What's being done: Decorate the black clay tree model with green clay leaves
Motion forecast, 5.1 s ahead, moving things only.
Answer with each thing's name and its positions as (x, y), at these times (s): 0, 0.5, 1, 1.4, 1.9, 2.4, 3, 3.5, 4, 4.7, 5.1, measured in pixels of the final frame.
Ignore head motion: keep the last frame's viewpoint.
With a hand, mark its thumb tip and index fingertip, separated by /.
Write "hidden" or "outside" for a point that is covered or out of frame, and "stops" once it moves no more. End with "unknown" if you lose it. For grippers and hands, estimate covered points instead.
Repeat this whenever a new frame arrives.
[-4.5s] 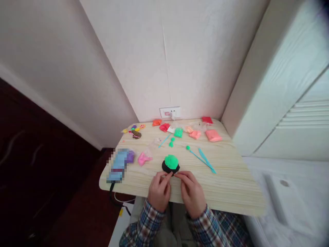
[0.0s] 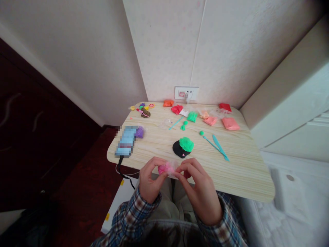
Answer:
bag of pink clay: (166, 169) (154, 151) (178, 153) (178, 158) (158, 135) (160, 131) stops
tiny piece of pink clay: hidden (198, 167) (186, 172) (186, 167) (186, 167) (183, 167) (181, 169) (182, 167) (181, 168) (180, 165) (179, 164)
left hand: (168, 170)/(168, 169) (156, 152)/(156, 147) (177, 166)/(176, 163) (173, 164)/(174, 153) (157, 144)/(156, 131) (185, 167)/(183, 169) (185, 170)/(179, 173) (185, 168)/(180, 171) (184, 170)/(179, 172) (183, 165)/(179, 166) (182, 162)/(178, 165)
right hand: (176, 172)/(176, 177) (199, 164)/(194, 169) (188, 170)/(188, 174) (188, 167)/(188, 170) (189, 166)/(188, 169) (185, 167)/(184, 169) (183, 169)/(182, 171) (182, 168)/(182, 169) (183, 167)/(183, 171) (195, 161)/(194, 163) (198, 160)/(197, 162)

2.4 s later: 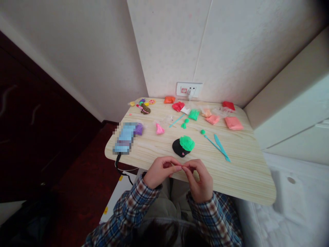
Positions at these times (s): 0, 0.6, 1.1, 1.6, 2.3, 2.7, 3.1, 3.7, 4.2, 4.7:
tiny piece of pink clay: (182, 167) (181, 169) (181, 167) (181, 168) (180, 164) (178, 164) (179, 162) (177, 161) (179, 162) (171, 153)
left hand: (185, 168)/(182, 169) (184, 171)/(178, 173) (185, 169)/(179, 171) (183, 170)/(178, 172) (183, 165)/(179, 165) (181, 162)/(177, 165) (181, 163)/(179, 163) (181, 162)/(175, 162) (181, 163)/(177, 163) (168, 155)/(172, 153)
right hand: (185, 167)/(183, 169) (183, 169)/(181, 171) (182, 168)/(182, 169) (183, 167)/(182, 171) (196, 162)/(195, 163) (198, 160)/(198, 162) (196, 163)/(200, 160) (191, 164)/(192, 157) (187, 163)/(188, 158) (187, 163)/(189, 158)

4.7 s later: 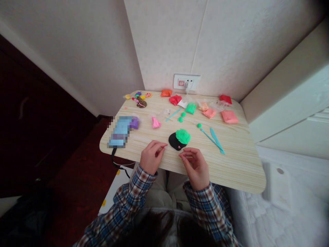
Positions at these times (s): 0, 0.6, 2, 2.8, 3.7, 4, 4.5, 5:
tiny piece of pink clay: (166, 146) (172, 152) (175, 150) (175, 152) hidden hidden hidden hidden
left hand: (164, 148)/(168, 146) (171, 153)/(173, 152) (173, 150)/(172, 152) (174, 153)/(175, 153) (175, 160)/(179, 150) (176, 158)/(179, 147) (176, 156)/(179, 146) (173, 149)/(172, 147)
right hand: (182, 156)/(184, 151) (180, 156)/(184, 150) (198, 153)/(197, 147) (197, 152)/(195, 148) (196, 151)/(193, 148) (195, 151)/(192, 147) (192, 152)/(186, 149) (184, 150)/(182, 149)

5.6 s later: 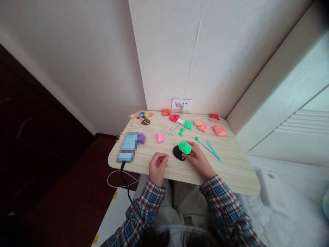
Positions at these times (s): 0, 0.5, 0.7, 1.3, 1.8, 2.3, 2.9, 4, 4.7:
black clay tree with green top: (182, 151) (187, 144) (192, 142) hidden hidden hidden hidden hidden hidden
left hand: (169, 157)/(168, 157) (166, 157)/(164, 153) (166, 164)/(162, 159) unknown
right hand: (182, 154)/(182, 147) (187, 147)/(183, 139) (192, 143)/(187, 136) unknown

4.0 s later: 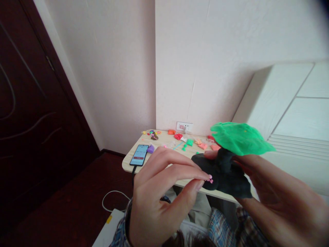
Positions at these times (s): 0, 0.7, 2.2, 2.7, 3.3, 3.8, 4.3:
left hand: (200, 176)/(212, 182) (200, 176)/(208, 180) (202, 179)/(208, 183) (204, 179)/(212, 187) (200, 184)/(209, 188) (199, 183)/(208, 188) (222, 195)/(218, 172)
right hand: (231, 186)/(239, 152) (232, 184)/(232, 150) (231, 190)/(235, 152) (230, 186)/(228, 151) (233, 190)/(228, 152) (233, 188)/(235, 151) (229, 184)/(229, 151)

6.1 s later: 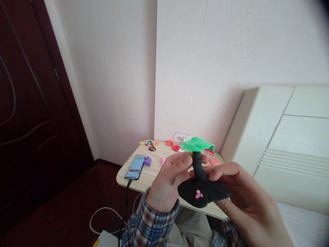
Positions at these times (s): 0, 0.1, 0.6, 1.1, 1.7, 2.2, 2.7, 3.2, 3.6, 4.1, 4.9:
black clay tree with green top: (200, 172) (198, 172) (194, 171) (194, 173) (199, 174) (201, 177) (208, 180) (202, 173) (205, 162) (207, 155) (210, 164)
tiny piece of pink clay: (197, 196) (199, 197) (205, 195) (216, 188) hidden hidden hidden hidden hidden hidden hidden
left hand: (193, 155)/(206, 163) (192, 155)/(205, 165) (190, 155)/(203, 167) (190, 156)/(196, 170) (193, 154)/(208, 165) (195, 153)/(206, 169) (207, 172)/(204, 177) (203, 164)/(204, 172) (194, 151)/(204, 158) (180, 153)/(184, 151) (197, 171)/(201, 173)
right hand: (206, 188)/(209, 184) (206, 188)/(208, 182) (203, 184)/(202, 176) (202, 185)/(199, 171) (213, 179)/(212, 177) (213, 183)/(213, 179) (219, 179)/(217, 180) (216, 181)/(220, 171) (218, 173)/(220, 171) (218, 169)/(221, 167) (222, 176)/(230, 172)

